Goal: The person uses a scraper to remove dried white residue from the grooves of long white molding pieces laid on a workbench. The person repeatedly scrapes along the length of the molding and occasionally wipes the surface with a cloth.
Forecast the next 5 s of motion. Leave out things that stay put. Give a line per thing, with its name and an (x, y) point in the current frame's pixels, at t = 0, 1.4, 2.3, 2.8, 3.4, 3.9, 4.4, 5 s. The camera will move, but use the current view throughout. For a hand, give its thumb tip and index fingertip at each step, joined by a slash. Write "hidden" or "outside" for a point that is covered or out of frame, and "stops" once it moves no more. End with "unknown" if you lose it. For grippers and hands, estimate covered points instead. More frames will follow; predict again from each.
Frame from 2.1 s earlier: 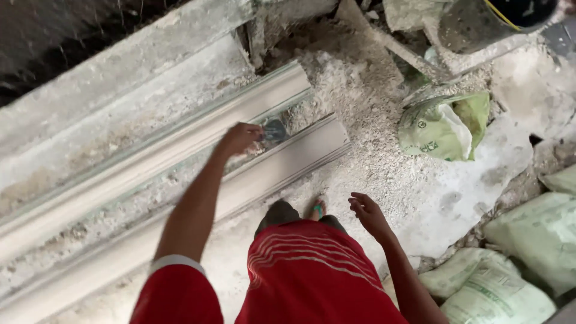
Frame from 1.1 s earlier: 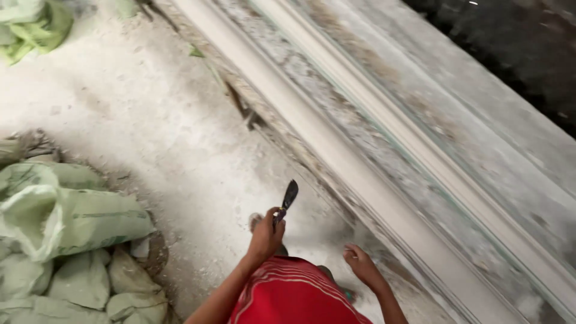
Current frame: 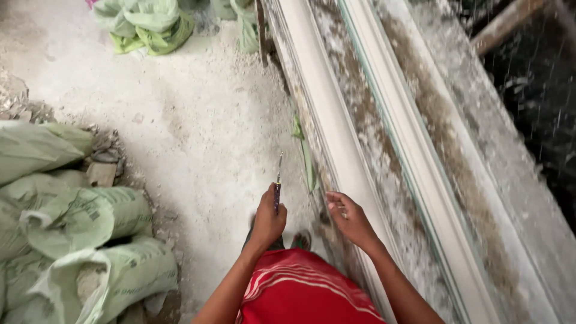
dark metal scraper with purple and yellow handle: (278, 183) outside outside outside outside outside (299, 41) (334, 115)
left hand: (281, 204)/(273, 183) (295, 14)/outside outside outside outside outside (283, 33)/(290, 41) (318, 104)/(323, 114)
right hand: (329, 205)/(326, 194) (303, 45)/(329, 26) (303, 40)/(334, 25) (342, 93)/(358, 95) (303, 100)/(321, 119) (313, 109)/(327, 135) (303, 115)/(317, 135) (297, 150)/(306, 166)

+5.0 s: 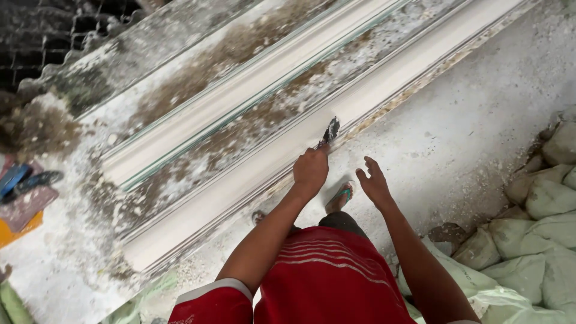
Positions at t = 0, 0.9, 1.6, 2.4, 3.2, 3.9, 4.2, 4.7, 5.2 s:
dark metal scraper with purple and yellow handle: (328, 137) (495, 25) outside outside outside outside outside outside outside
left hand: (320, 157)/(326, 149) (489, 42)/(486, 44) outside outside outside outside outside outside outside
right hand: (357, 169)/(365, 156) (511, 96)/(509, 90) outside outside outside outside outside outside outside

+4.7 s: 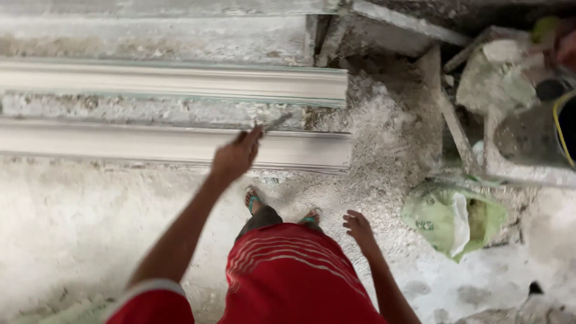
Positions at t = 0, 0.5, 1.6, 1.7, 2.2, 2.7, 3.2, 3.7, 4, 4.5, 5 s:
dark metal scraper with purple and yellow handle: (270, 126) (193, 239) (4, 246) outside outside outside outside outside outside outside outside
left hand: (256, 143)/(258, 127) (198, 256)/(182, 239) (6, 260)/(19, 254) outside outside outside outside outside outside outside outside
right hand: (350, 216)/(348, 211) (279, 221)/(283, 212) (44, 231)/(52, 226) (6, 223)/(15, 219) outside outside outside outside outside outside outside

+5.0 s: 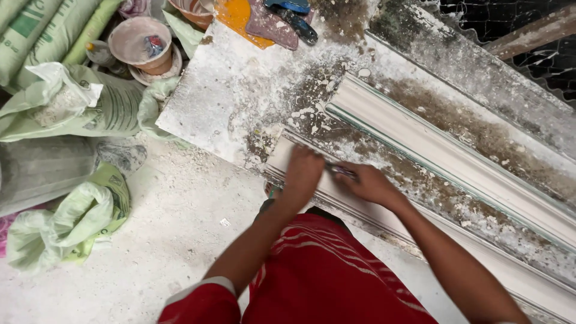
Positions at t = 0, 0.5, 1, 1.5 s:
dark metal scraper with purple and yellow handle: (331, 167) (322, 153) (327, 151) (329, 150)
left hand: (315, 164)/(318, 165) (289, 152)/(295, 135) (303, 171)/(295, 151) (305, 172)/(298, 151)
right hand: (338, 177)/(336, 166) (334, 166)/(332, 165) (338, 155)/(336, 168) (340, 151)/(333, 161)

